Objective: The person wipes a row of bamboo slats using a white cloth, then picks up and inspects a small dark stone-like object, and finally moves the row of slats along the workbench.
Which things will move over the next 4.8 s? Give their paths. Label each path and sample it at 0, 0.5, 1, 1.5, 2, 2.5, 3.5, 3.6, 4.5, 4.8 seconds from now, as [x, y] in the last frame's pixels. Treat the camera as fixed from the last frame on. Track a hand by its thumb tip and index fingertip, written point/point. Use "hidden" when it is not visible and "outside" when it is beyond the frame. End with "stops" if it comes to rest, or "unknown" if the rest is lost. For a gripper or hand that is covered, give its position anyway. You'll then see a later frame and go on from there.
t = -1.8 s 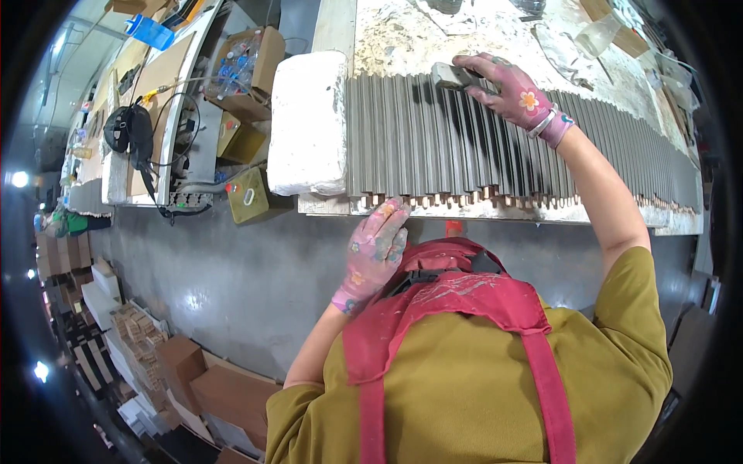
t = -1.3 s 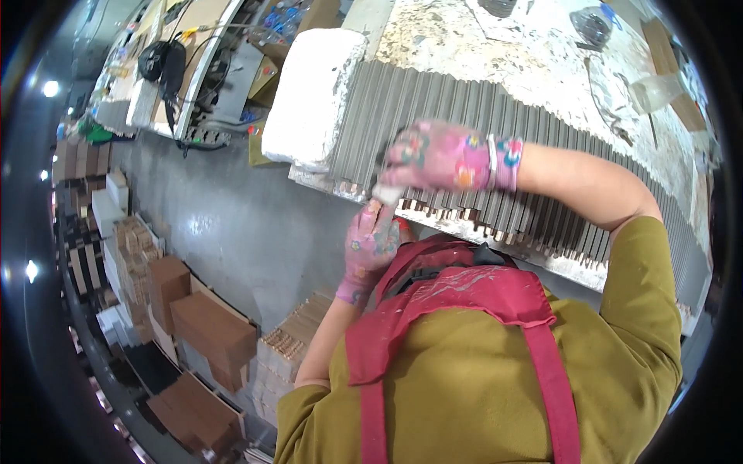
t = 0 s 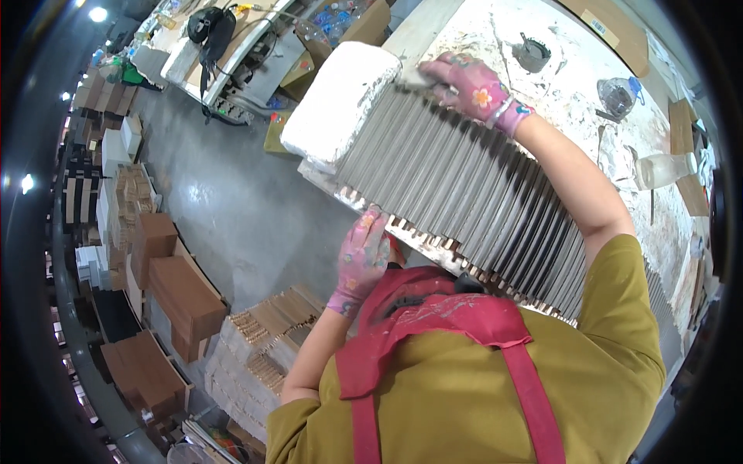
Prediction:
small grey sanding sponge: [418, 79] [389, 153] [406, 206] [428, 148] [419, 178] [471, 84] [405, 218] [417, 209] [486, 118] [486, 118]
left hand: [383, 243]/[382, 216] [386, 245]/[383, 217] [398, 251]/[399, 223] [404, 253]/[409, 227] [402, 253]/[404, 226] [403, 251]/[406, 224] [413, 255]/[423, 238] [415, 258]/[425, 236] [424, 257]/[434, 247] [426, 260]/[435, 251]
right hand: [438, 90]/[424, 69] [413, 154]/[386, 141] [430, 196]/[402, 187] [456, 157]/[428, 136] [446, 185]/[418, 165] [481, 97]/[474, 75] [420, 239]/[412, 211] [433, 238]/[430, 207] [479, 138]/[491, 125] [476, 144]/[491, 123]

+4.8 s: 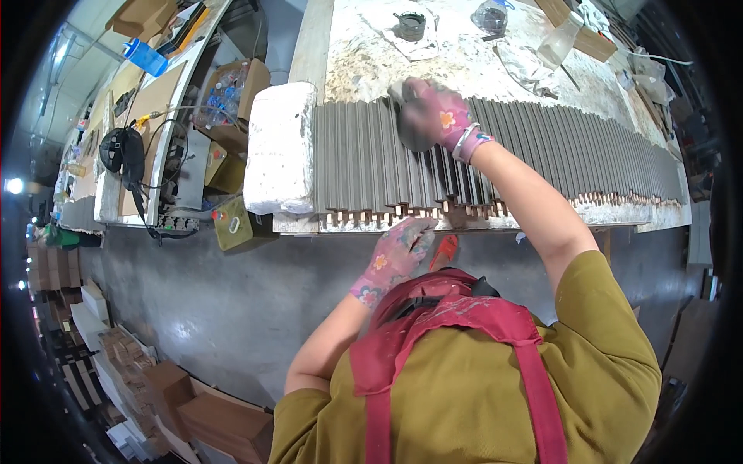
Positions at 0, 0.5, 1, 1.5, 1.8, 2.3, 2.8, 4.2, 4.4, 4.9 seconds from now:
small grey sanding sponge: [403, 93] [366, 161] [377, 208] [446, 180] [438, 199] [492, 143] [478, 186] [521, 139] [510, 182] [542, 205]
left hand: [430, 236]/[431, 226] [424, 248]/[418, 230] [424, 248]/[421, 228] [452, 246]/[452, 223] [452, 249]/[453, 226] [458, 243]/[457, 222] [457, 243]/[454, 224] [533, 224]/[524, 220] [529, 223]/[519, 218] [554, 225]/[544, 217]
right hand: [408, 117]/[409, 95] [383, 181]/[371, 156] [404, 217]/[390, 197] [458, 204]/[457, 173] [453, 223]/[450, 191] [497, 163]/[503, 138] [493, 203]/[490, 182] [528, 170]/[519, 139] [524, 206]/[507, 178] [554, 221]/[544, 198]

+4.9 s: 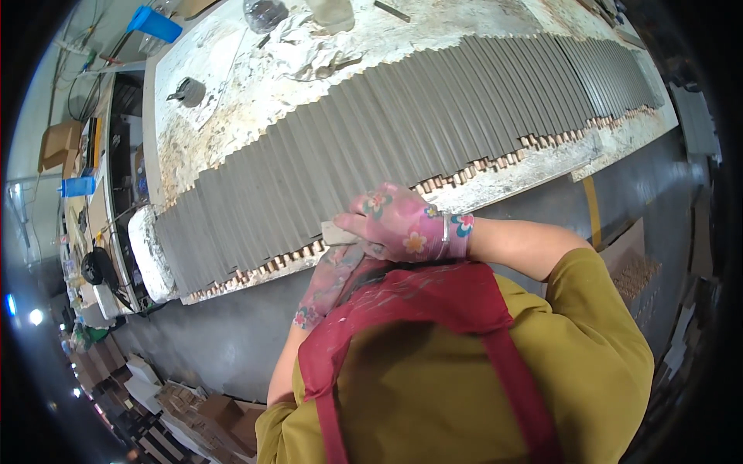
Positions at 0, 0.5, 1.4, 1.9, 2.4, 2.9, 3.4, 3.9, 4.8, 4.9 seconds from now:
small grey sanding sponge: [339, 233] [368, 158] [365, 177] [232, 144] [266, 269] [341, 200] [208, 240] [177, 252] [164, 220] [165, 223]
left hand: [361, 252]/[369, 233] [367, 250]/[374, 233] [354, 274]/[364, 241] [308, 296]/[311, 261] [306, 264]/[301, 246] [298, 273]/[295, 252] [238, 316]/[226, 310] [223, 285]/[202, 284] [218, 286]/[198, 296] [222, 287]/[200, 295]
right hand: [370, 242]/[343, 222] [396, 183]/[377, 148] [391, 196]/[376, 159] [241, 154]/[239, 135] [284, 279]/[266, 252] [357, 220]/[349, 179] [232, 230]/[200, 231] [185, 238]/[173, 247] [173, 207]/[160, 215] [175, 206]/[162, 216]

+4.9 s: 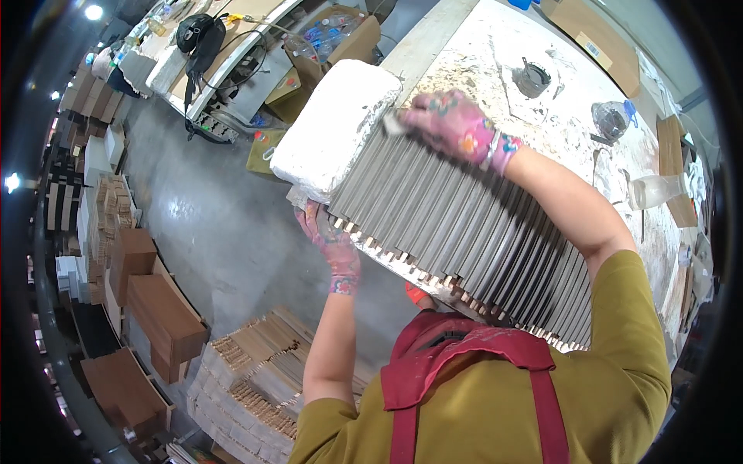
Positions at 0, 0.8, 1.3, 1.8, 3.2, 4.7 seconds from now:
small grey sanding sponge: [396, 123] [391, 124] [393, 115] [477, 87] [642, 334] [658, 364]
left hand: [344, 229]/[307, 205] [331, 232]/[311, 212] [367, 222]/[360, 200] [368, 220]/[358, 200] [440, 287]/[413, 274] [528, 328]/[503, 315]
right hand: [429, 129]/[405, 115] [423, 129]/[396, 111] [420, 114]/[392, 104] [494, 102]/[484, 80] [638, 351]/[648, 333] [651, 376]/[660, 366]

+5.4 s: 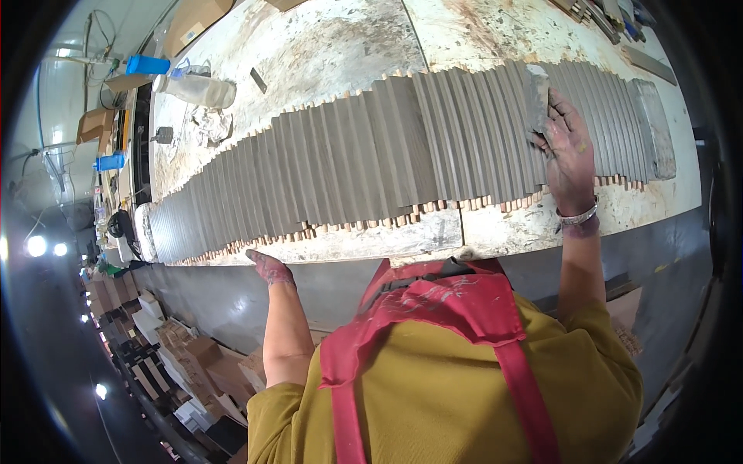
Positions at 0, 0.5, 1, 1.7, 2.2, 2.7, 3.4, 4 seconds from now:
small grey sanding sponge: [537, 100] [320, 125] [266, 190] [235, 139] [234, 167] [199, 192] [174, 200] [187, 137]
left hand: [246, 250]/[261, 245] [254, 255]/[265, 251] [295, 240]/[282, 219] [289, 245]/[277, 231] [249, 247]/[225, 247] [216, 255]/[199, 251] [208, 247]/[199, 235] [191, 257]/[185, 250]
right hand: [551, 121]/[547, 93] [350, 139]/[331, 101] [282, 184]/[262, 185] [259, 134]/[239, 125] [253, 167]/[245, 149] [211, 192]/[197, 184] [184, 196]/[174, 194] [189, 138]/[190, 126]

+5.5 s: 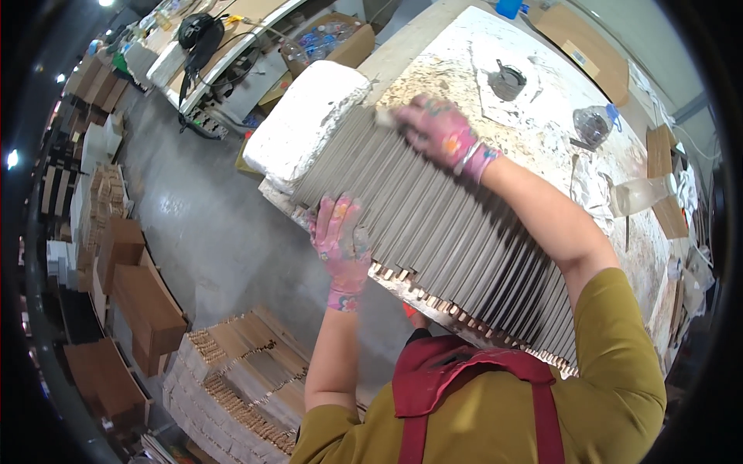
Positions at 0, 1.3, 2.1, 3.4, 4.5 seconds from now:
small grey sanding sponge: [389, 118] [522, 121] stops
white cloth: [593, 191] [487, 218] [459, 184] [318, 181] [357, 107]
left hand: [362, 228]/[359, 208] [449, 311]/[461, 289] [466, 211]/[470, 182] [298, 179]/[298, 159] [356, 220]/[324, 174]
right hand: [409, 130]/[398, 116] [509, 270]/[496, 247] [519, 206]/[521, 168] [436, 201]/[439, 164] [362, 160]/[349, 118]

